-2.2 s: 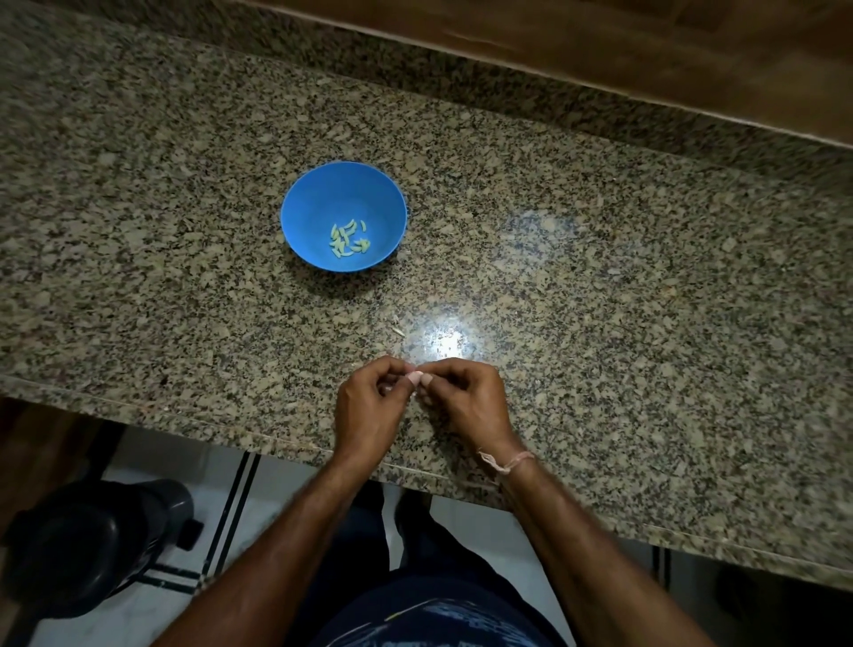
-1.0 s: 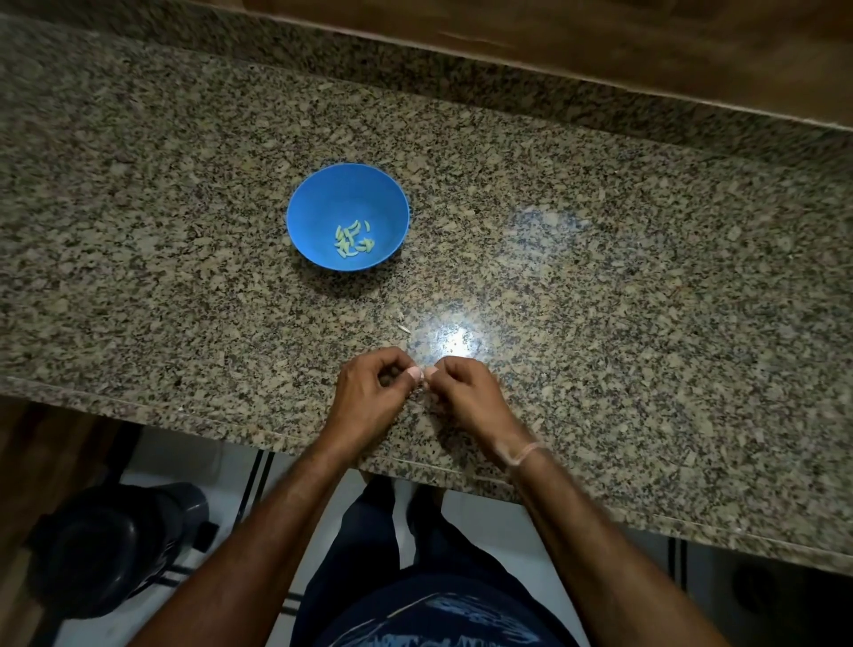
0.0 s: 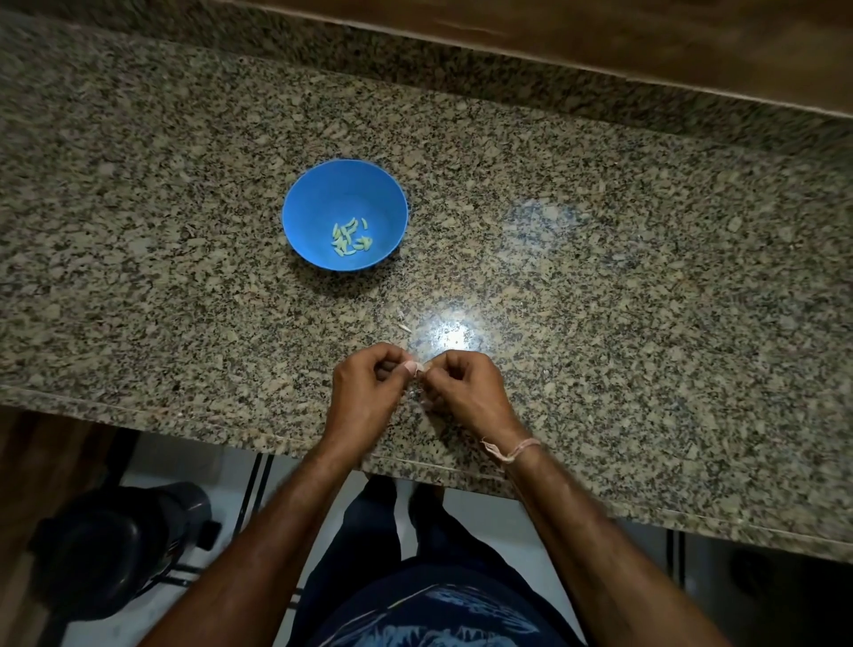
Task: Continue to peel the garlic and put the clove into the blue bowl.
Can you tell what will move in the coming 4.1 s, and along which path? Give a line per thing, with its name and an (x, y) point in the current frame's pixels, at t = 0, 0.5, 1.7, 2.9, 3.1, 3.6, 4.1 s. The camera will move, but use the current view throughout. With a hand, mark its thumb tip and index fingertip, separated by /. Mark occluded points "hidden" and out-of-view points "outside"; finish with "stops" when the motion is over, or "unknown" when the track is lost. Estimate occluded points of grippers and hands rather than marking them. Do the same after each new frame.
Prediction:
garlic clove: (417, 368) (413, 363) (418, 361) (422, 357) (414, 355) (430, 354) (420, 357)
papery garlic skin: (420, 368) (415, 364) (422, 361) (430, 355) (435, 353) (432, 353) (421, 357)
left hand: (410, 363)/(411, 362) (405, 361)/(409, 358) (416, 363)/(422, 361) (416, 354)/(414, 356) (407, 350)/(418, 350) (428, 349)/(427, 346) (410, 350)/(412, 354)
right hand: (426, 370)/(426, 381) (425, 369)/(428, 377) (428, 360)/(430, 356) (439, 350)/(442, 350) (441, 350)/(445, 352) (432, 349)/(434, 354) (426, 354)/(429, 353)

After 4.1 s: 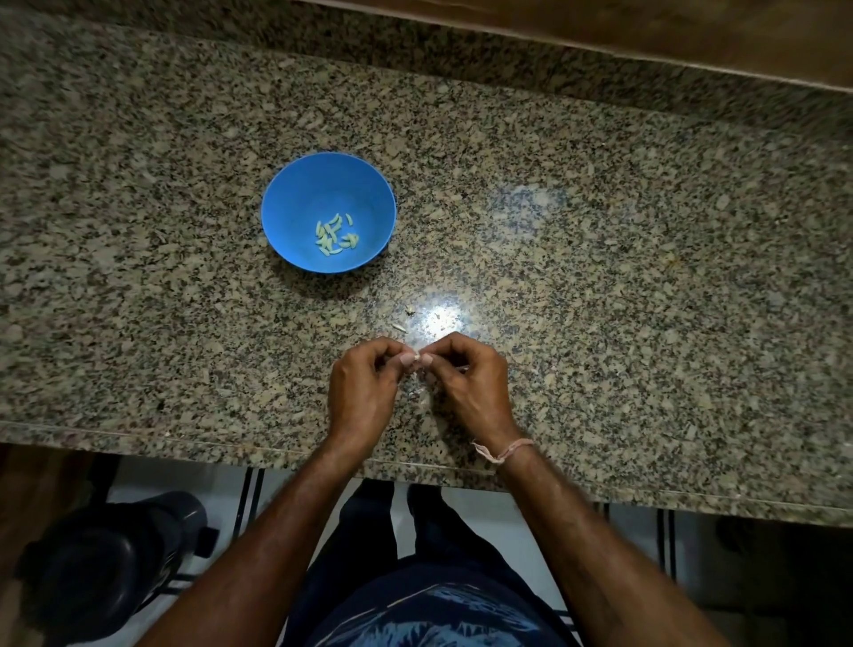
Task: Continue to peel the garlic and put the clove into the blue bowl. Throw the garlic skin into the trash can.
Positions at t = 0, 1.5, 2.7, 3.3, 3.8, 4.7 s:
garlic clove: (417, 358) (361, 354) (361, 354) (361, 354) (361, 354) hidden
papery garlic skin: (418, 358) (443, 365) (380, 385) (377, 389) (383, 388) (259, 462)
left hand: (408, 352)/(410, 355) (436, 362)/(443, 373) (383, 378)/(379, 381) (381, 383)/(378, 388) (384, 383)/(383, 387) (261, 450)/(265, 460)
right hand: (424, 355)/(427, 353) (559, 393)/(563, 358) (455, 371)/(467, 330) (429, 374)/(458, 321) (419, 377)/(424, 340) (289, 427)/(287, 455)

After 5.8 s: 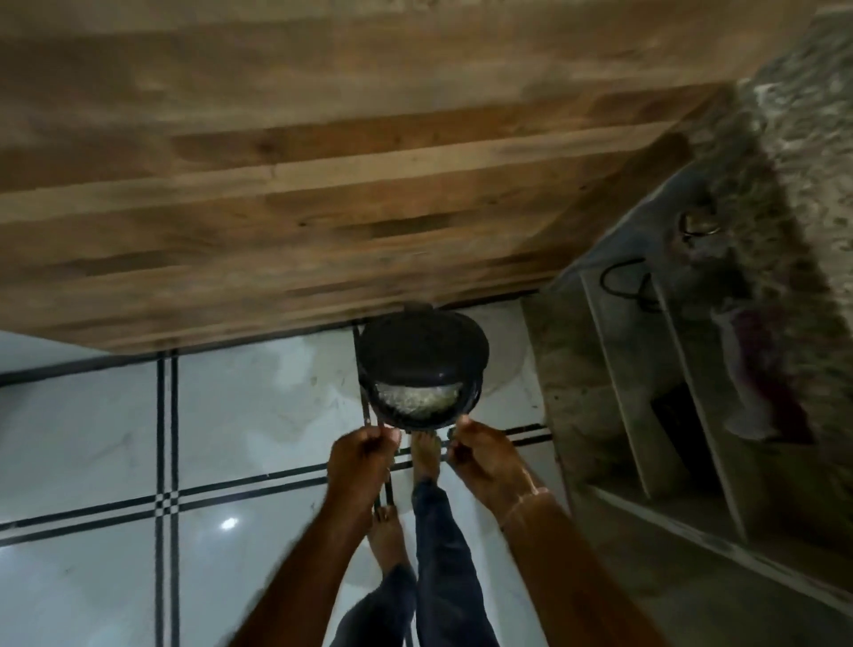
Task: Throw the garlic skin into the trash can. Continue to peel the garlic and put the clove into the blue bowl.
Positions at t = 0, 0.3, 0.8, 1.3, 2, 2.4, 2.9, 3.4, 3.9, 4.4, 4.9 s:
papery garlic skin: (389, 436) (405, 399) hidden hidden hidden hidden hidden hidden hidden hidden hidden
left hand: (394, 431)/(397, 445) (401, 398)/(406, 395) (417, 378)/(416, 379) (416, 356)/(417, 363) outside/(829, 607) outside outside outside outside outside outside
right hand: (454, 430)/(452, 435) (429, 394)/(428, 393) (452, 365)/(437, 375) (417, 354)/(412, 355) outside outside outside outside outside outside outside

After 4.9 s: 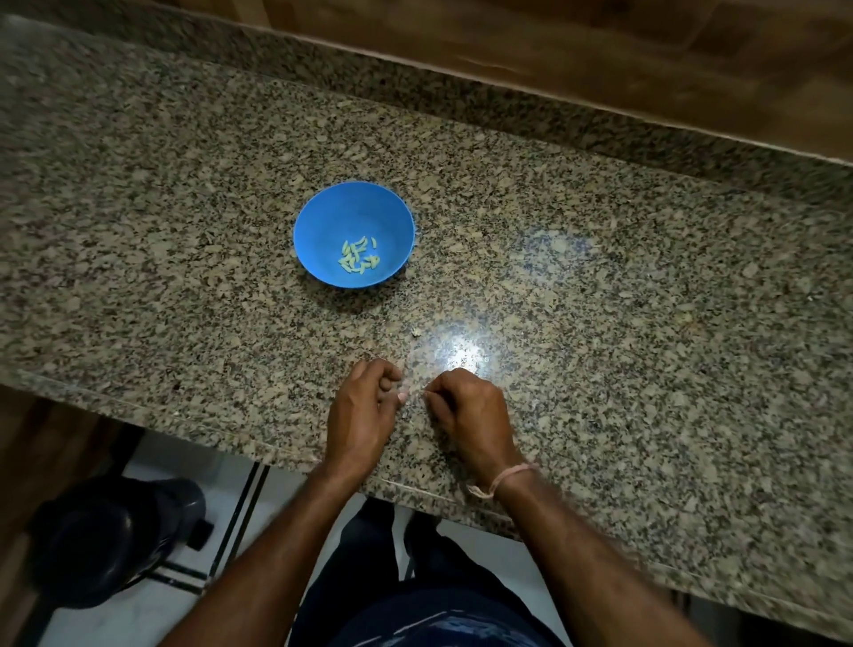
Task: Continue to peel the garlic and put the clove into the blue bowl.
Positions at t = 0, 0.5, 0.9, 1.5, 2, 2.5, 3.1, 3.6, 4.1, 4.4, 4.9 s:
garlic clove: (425, 392) (417, 389) (416, 385) (415, 390) (409, 390) (408, 381) (408, 382) (417, 377) (423, 377) (419, 380) (419, 386)
left hand: (404, 392)/(401, 383) (414, 387)/(409, 383) (410, 379)/(410, 382) (408, 381)/(400, 386) (406, 384)/(402, 410) (404, 380)/(409, 396) (396, 369)/(405, 391) (410, 373)/(412, 380) (417, 377)/(416, 386) (410, 379)/(415, 372) (405, 381)/(406, 385)
right hand: (431, 393)/(433, 399) (427, 385)/(424, 385) (420, 384)/(426, 392) (423, 392)/(417, 402) (416, 385)/(422, 404) (415, 379)/(420, 399) (416, 379)/(419, 394) (425, 370)/(428, 389) (429, 369)/(427, 390) (431, 371)/(424, 388) (421, 386)/(411, 403)

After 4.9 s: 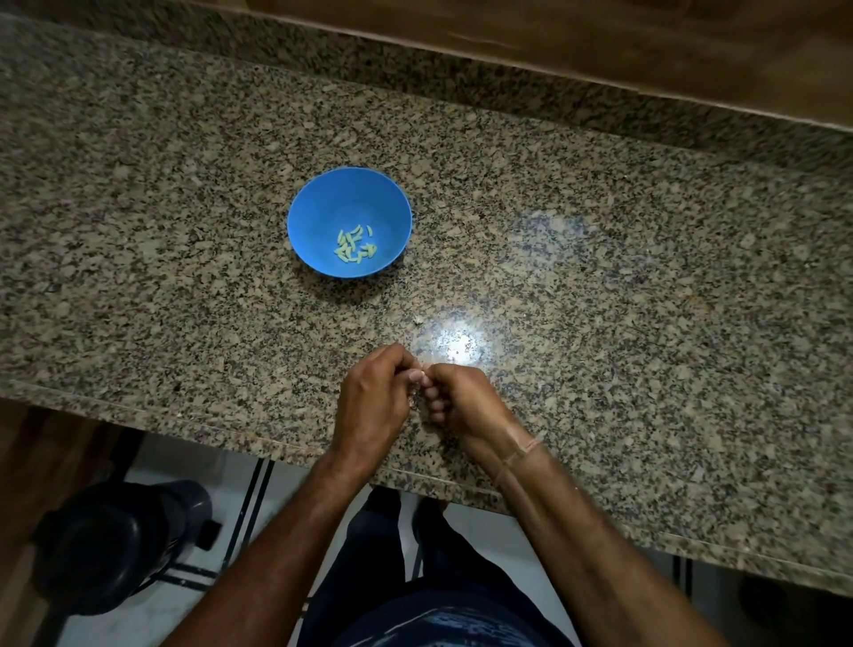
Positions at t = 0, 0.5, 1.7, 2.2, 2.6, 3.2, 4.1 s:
garlic clove: (425, 374) (422, 370) (410, 375) (410, 373) (409, 373) (410, 361) (421, 363)
left hand: (410, 370)/(412, 373) (411, 364)/(412, 376) (402, 366)/(409, 385) (402, 361)/(416, 378) (403, 365)/(410, 384) (399, 352)/(411, 361) (413, 364)/(412, 366)
right hand: (427, 373)/(419, 391) (428, 367)/(425, 385) (419, 374)/(417, 387) (419, 372)/(417, 385) (419, 369)/(419, 381) (427, 374)/(421, 378) (432, 351)/(430, 370)

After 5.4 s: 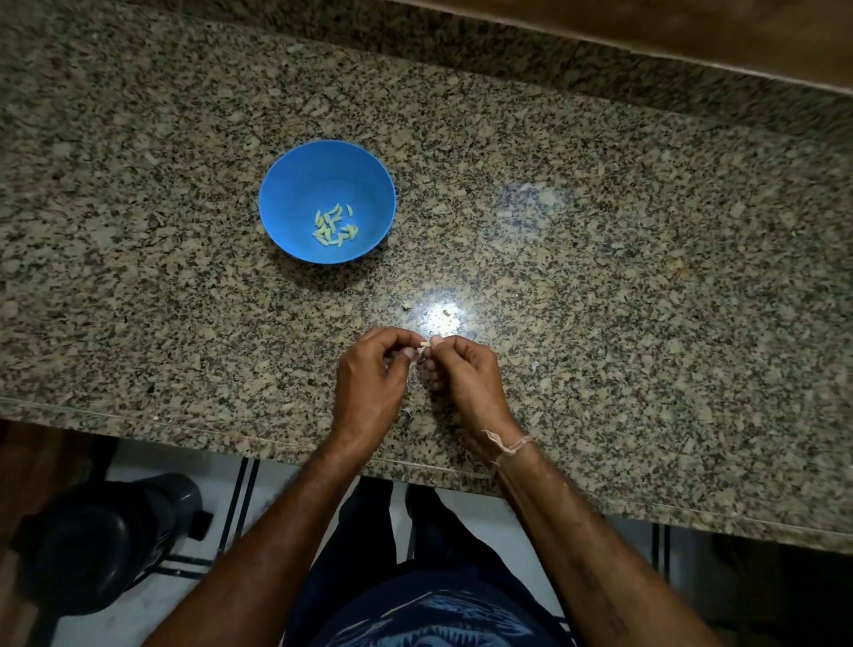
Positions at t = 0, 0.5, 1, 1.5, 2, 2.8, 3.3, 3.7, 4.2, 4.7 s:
garlic clove: (422, 347) (427, 348) (405, 345) (341, 232) stops
small garlic skin scrap: (407, 306) (407, 306) (407, 306) (407, 306) (407, 306) (407, 306) (404, 335) (401, 358) (370, 377) (338, 408)
left hand: (409, 348)/(417, 339) (418, 344)/(417, 343) (395, 345)/(405, 346) (417, 338)/(414, 336) (338, 338)/(336, 329) (405, 380)/(375, 342) (338, 371)/(345, 363) (346, 348)/(367, 345) (350, 340)/(362, 363) (320, 364)/(332, 393)
right hand: (433, 342)/(426, 358) (432, 341)/(427, 361) (429, 343)/(428, 348) (430, 338)/(430, 355) (397, 405)/(402, 370) (420, 379)/(461, 324) (383, 375)/(379, 328) (412, 353)/(404, 355) (467, 366)/(484, 327) (481, 311)/(514, 265)

